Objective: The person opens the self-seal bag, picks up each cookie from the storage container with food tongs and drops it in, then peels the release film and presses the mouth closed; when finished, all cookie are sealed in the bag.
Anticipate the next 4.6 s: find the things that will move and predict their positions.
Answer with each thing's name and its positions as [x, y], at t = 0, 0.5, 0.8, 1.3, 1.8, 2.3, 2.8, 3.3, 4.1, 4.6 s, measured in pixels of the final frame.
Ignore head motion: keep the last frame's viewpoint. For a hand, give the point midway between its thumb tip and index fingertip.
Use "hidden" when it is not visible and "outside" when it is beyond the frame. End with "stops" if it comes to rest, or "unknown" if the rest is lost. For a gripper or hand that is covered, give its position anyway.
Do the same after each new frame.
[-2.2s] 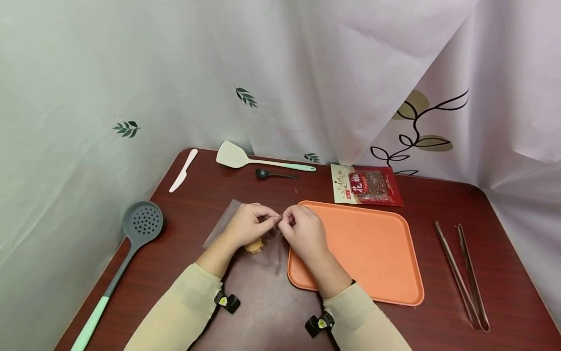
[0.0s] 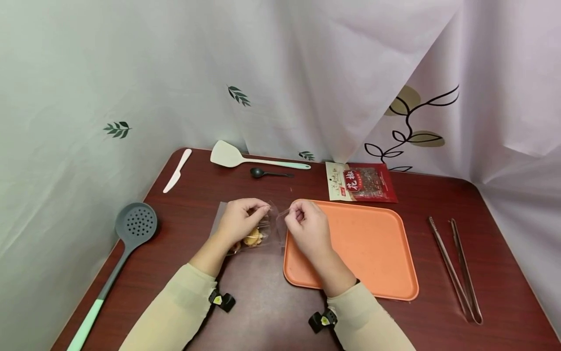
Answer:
thin clear release film strip: [280, 222] [284, 219] [289, 215] [292, 213] [295, 210] [299, 209] [304, 209] [309, 211] [333, 219] [353, 234]
right hand: [289, 214] [294, 212] [299, 210] [302, 207] [308, 205] [314, 201] [322, 196] [331, 200] [361, 204] [385, 213]

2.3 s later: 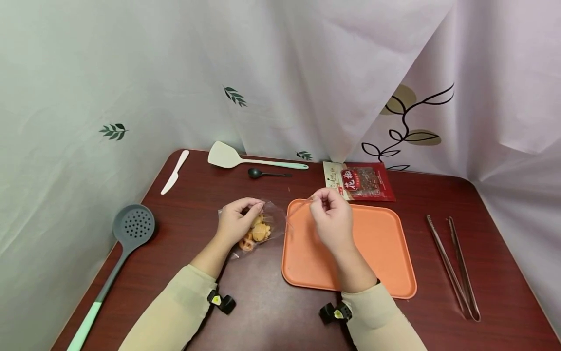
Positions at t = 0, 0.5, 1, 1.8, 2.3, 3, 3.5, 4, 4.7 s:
thin clear release film strip: [296, 209] [302, 209] [307, 211] [330, 219] [350, 234] [424, 252] [438, 275] [435, 288] [468, 290]
right hand: [312, 201] [319, 196] [328, 200] [358, 203] [381, 212] [442, 242] [465, 257] [453, 266] [479, 265]

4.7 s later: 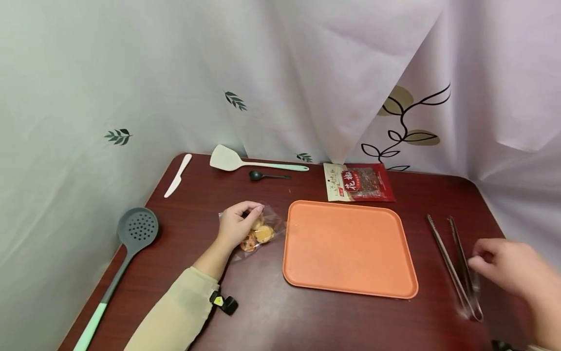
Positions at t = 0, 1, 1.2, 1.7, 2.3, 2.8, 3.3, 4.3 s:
clear self-seal bag of cookies: [258, 232] [257, 234] [257, 234] [257, 232] [255, 233] [255, 234] [252, 230] [263, 220]
thin clear release film strip: [469, 289] [433, 288] [434, 288] [432, 287] stops
left hand: [257, 209] [257, 210] [257, 209] [256, 207] [251, 204] [249, 204] [244, 199] [225, 195]
right hand: [480, 264] [429, 257] [431, 255] [379, 251] [273, 236] [273, 226] [266, 219] [291, 216]

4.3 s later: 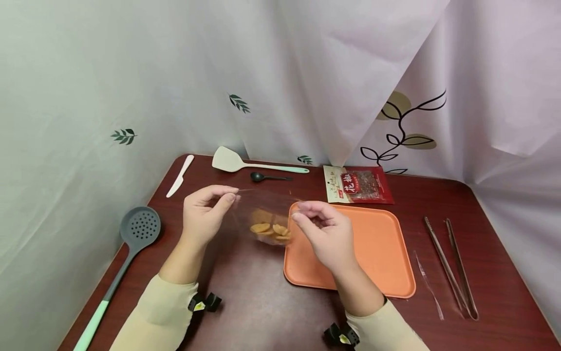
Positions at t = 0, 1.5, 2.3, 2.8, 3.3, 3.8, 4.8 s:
clear self-seal bag of cookies: [266, 218] [318, 242] stops
left hand: [229, 194] [282, 227] [282, 230] [286, 233] [287, 233] unknown
right hand: [293, 215] [353, 236] [355, 237] [350, 234] [349, 237] [351, 236] [357, 224]

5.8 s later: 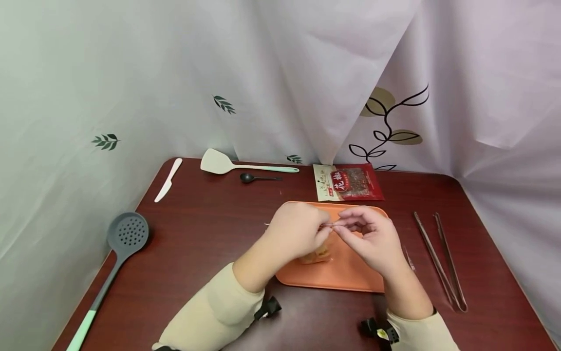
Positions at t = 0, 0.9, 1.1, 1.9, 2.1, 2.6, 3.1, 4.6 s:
clear self-seal bag of cookies: [314, 250] [314, 247] [313, 248] [312, 249] [310, 248] [309, 248] [307, 248] [306, 241]
left hand: [325, 232] [320, 233] [319, 233] [312, 237] [306, 239] [307, 237] [301, 235] [276, 221]

